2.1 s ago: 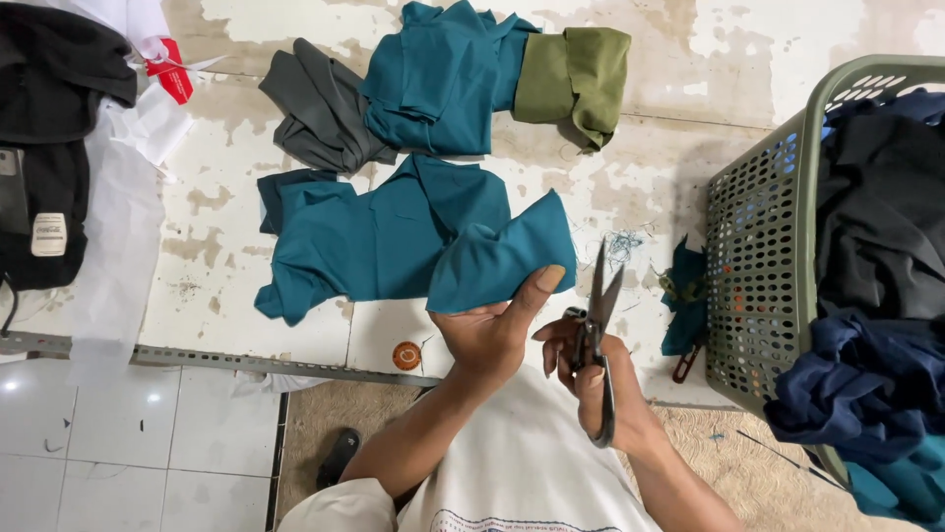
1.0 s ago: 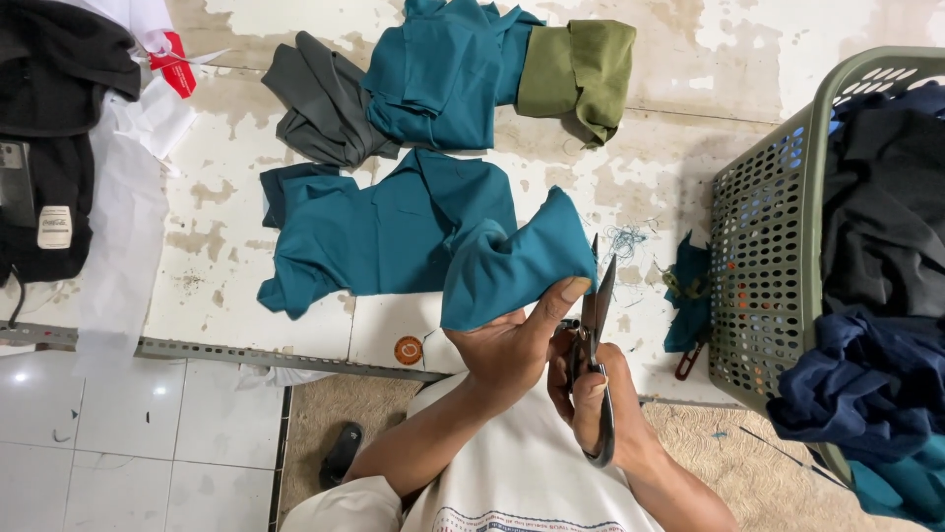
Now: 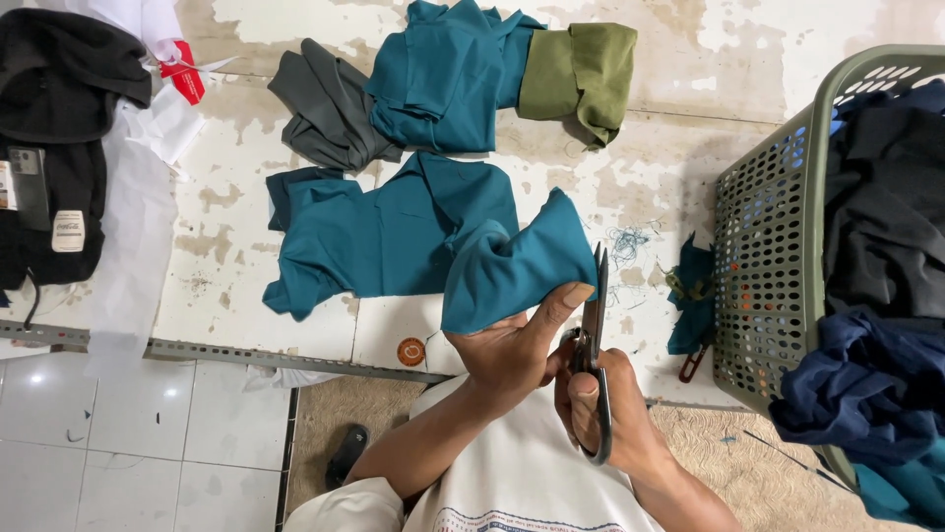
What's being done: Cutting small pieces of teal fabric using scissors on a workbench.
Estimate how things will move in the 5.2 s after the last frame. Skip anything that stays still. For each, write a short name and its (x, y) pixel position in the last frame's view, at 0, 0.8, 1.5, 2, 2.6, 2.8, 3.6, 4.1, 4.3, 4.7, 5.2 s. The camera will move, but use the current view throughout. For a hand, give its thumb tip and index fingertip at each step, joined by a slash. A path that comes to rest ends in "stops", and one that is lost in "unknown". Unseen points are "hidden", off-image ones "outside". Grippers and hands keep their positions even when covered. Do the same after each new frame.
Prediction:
black tailor's scissors: (592, 344) (596, 342) (596, 337) (596, 332) (601, 335) (602, 336) (605, 333) (604, 331) (607, 331) (658, 283) (657, 192)
small teal fabric piece: (520, 266) (520, 266) (522, 266) (520, 265) (521, 271) (523, 272) (527, 275) (526, 274) (526, 274) (526, 279) (513, 309)
left hand: (583, 283)/(554, 310) (592, 293)/(569, 300) (591, 288)/(563, 306) (584, 285)/(562, 293) (589, 300)/(563, 306) (589, 297)/(563, 310) (594, 303)/(572, 316) (591, 302)/(564, 320) (591, 307)/(556, 313) (589, 326)/(566, 287) (560, 350)/(542, 299)
right hand: (586, 379)/(579, 417) (605, 392)/(534, 375) (604, 379)/(544, 380) (590, 373)/(552, 385) (612, 384)/(548, 368) (610, 375)/(539, 367) (603, 370)/(571, 396) (593, 363)/(561, 387) (622, 377)/(588, 405) (651, 314)/(592, 320) (562, 233)/(569, 227)

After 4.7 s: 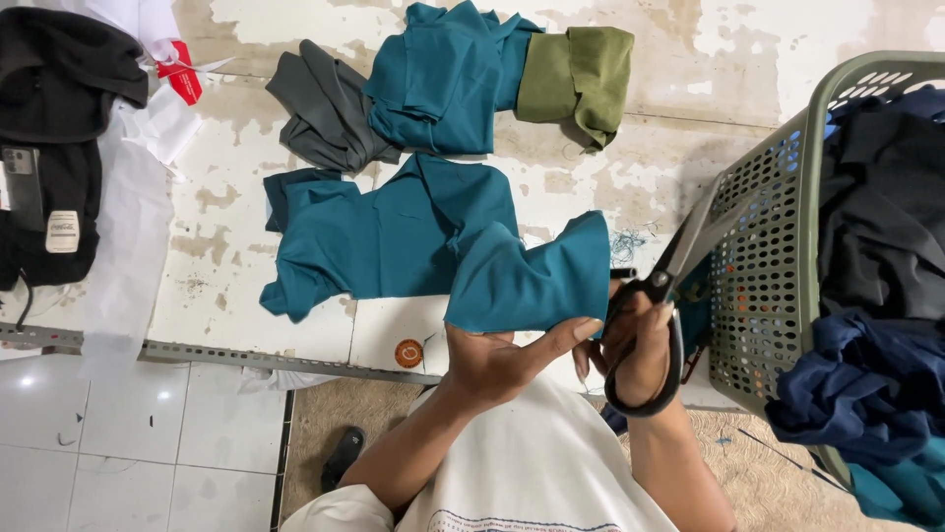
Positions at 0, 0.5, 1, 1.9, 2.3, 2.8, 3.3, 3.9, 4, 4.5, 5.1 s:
black tailor's scissors: (659, 284) (658, 193) (613, 216) (667, 189) (688, 209) (585, 324) (585, 327) (588, 328) stops
small teal fabric piece: (529, 279) (515, 309) (509, 299) (500, 283) (506, 277) (498, 265) (502, 269) (504, 271) stops
left hand: (591, 326)/(568, 287) (562, 349)/(545, 299) (562, 367)/(547, 304) (568, 283)/(555, 280) (569, 283)/(548, 257) (577, 278)/(540, 336) (576, 286)/(538, 314) (580, 294)/(541, 305) (582, 294)/(537, 309) (586, 299)/(538, 320) (590, 304)/(551, 311)
right hand: (651, 314)/(593, 321) (564, 234)/(571, 227) (560, 237)/(560, 258) (563, 228)/(571, 211) (656, 216)/(591, 220) (582, 365)/(559, 369) (579, 361)/(572, 380) (578, 359)/(573, 383) (579, 360)/(575, 384) (582, 365)/(570, 383) (583, 366)/(553, 376)

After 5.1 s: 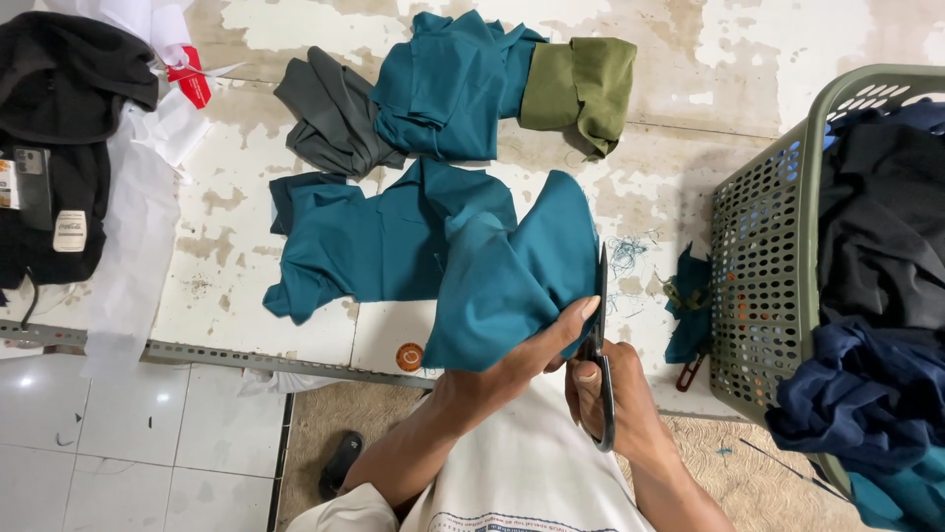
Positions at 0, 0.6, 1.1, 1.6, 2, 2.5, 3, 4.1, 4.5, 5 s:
black tailor's scissors: (596, 334) (596, 331) (601, 332) (603, 332) (602, 330) (603, 328) (613, 330) (612, 324) (612, 323) (619, 313)
left hand: (592, 308)/(553, 315) (584, 303)/(545, 314) (589, 312)/(542, 291) (589, 318)/(570, 290) (591, 316)/(550, 288) (590, 319)/(554, 293) (597, 327)/(547, 269) (595, 329)/(545, 257) (587, 327)/(534, 248) (588, 336)/(549, 293)
right hand: (584, 369)/(554, 380) (580, 361)/(560, 382) (594, 358)/(582, 402) (594, 358)/(577, 390) (593, 355)/(564, 383) (585, 345)/(567, 384) (605, 353)/(593, 406) (596, 344)/(602, 397) (598, 341)/(602, 406) (621, 348)/(593, 396)

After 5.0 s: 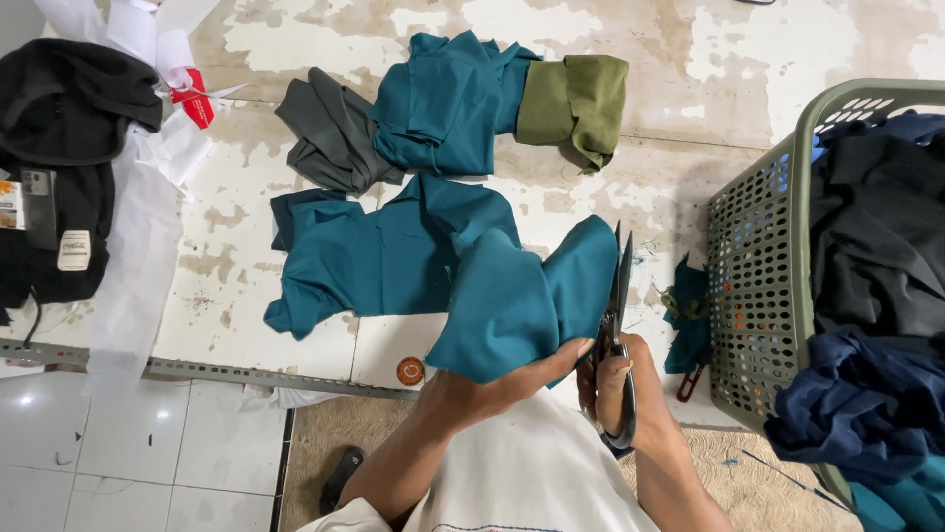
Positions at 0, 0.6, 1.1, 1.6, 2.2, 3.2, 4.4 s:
black tailor's scissors: (613, 325) (614, 322) (615, 322) (617, 323) (616, 320) (659, 210) (654, 181)
small teal fabric piece: (521, 303) (523, 301) (527, 303) (528, 305) (525, 307) (524, 279) (467, 227)
left hand: (583, 348)/(544, 306) (583, 347)/(536, 273) (585, 349)/(557, 318) (588, 352)/(546, 316) (584, 353)/(548, 334) (476, 290)/(476, 286) (339, 201)/(369, 221)
right hand: (615, 360)/(591, 408) (606, 352)/(595, 399) (603, 348)/(596, 397) (600, 345)/(607, 391) (603, 340)/(609, 412) (580, 221)/(581, 239) (601, 176)/(599, 199)

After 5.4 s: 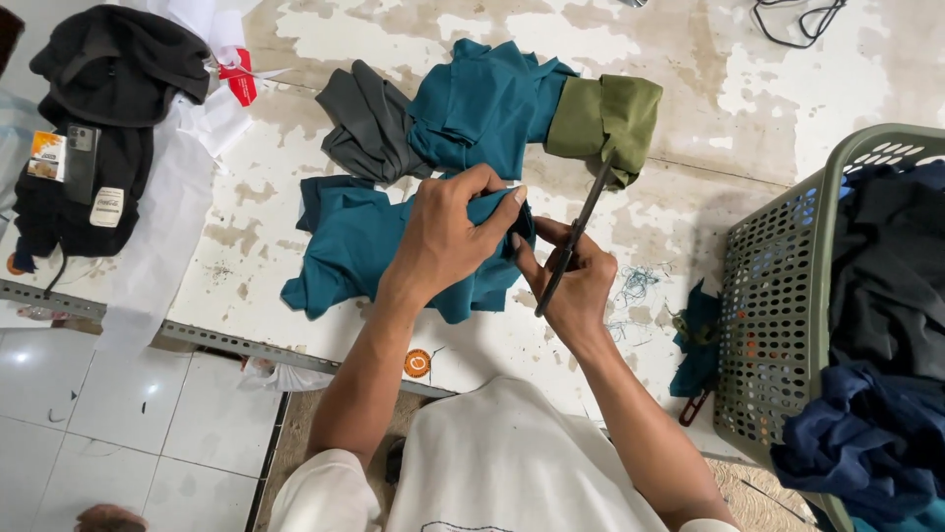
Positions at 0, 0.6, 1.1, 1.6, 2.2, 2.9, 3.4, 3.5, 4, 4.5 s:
black tailor's scissors: (570, 245) (627, 215) (642, 211) (660, 202) (694, 201) (606, 232) (631, 219) (640, 219) (660, 234) (650, 237)
small teal fabric piece: (495, 244) (502, 273) (510, 272) (514, 282) (509, 249) (514, 239) (494, 246) (497, 258) (503, 277) (523, 269)
left hand: (521, 183)/(500, 210) (523, 224)/(496, 226) (525, 241)/(493, 217) (510, 235)/(512, 220) (496, 227)/(474, 246) (500, 194)/(480, 235) (468, 173)/(478, 195) (460, 175)/(476, 177) (530, 251)/(520, 221) (532, 212)/(503, 254)
right hand: (514, 238)/(535, 223) (558, 234)/(550, 242) (575, 221)/(568, 231) (593, 211)/(582, 224) (624, 198)/(613, 210) (541, 240)/(566, 237) (564, 250)/(563, 237) (567, 253)/(568, 239) (579, 255)/(580, 244) (568, 260)/(577, 244)

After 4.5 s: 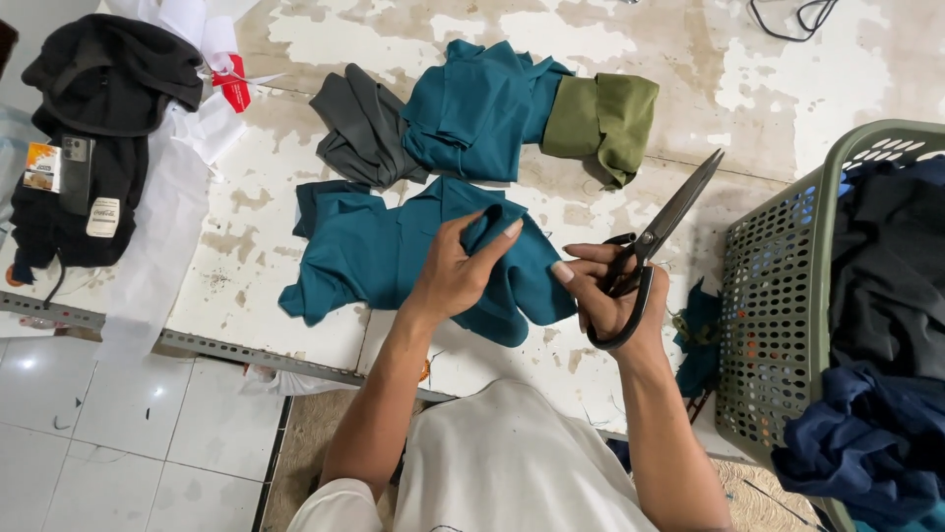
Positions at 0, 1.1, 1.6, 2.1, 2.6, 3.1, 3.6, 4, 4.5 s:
black tailor's scissors: (645, 244) (667, 246) (695, 242) (665, 248) (707, 252) (695, 246) (635, 254) (689, 247) (723, 238)
small teal fabric piece: (517, 278) (527, 302) (517, 277) (520, 289) (516, 281) (513, 297) (513, 317) (495, 301) (486, 305)
left hand: (524, 222)/(497, 264) (532, 236)/(505, 286) (507, 220)/(484, 273) (524, 230)/(503, 279) (499, 223)/(486, 273) (512, 243)/(506, 287) (533, 262)/(508, 311) (495, 252)/(498, 287) (521, 257)/(479, 287)
right hand: (563, 268)/(571, 251) (571, 241)/(586, 235) (610, 233)/(614, 227) (569, 265)/(580, 252) (608, 245)/(622, 237) (613, 244)/(630, 232) (557, 282)/(571, 261) (603, 263)/(619, 257) (636, 253)/(635, 254)

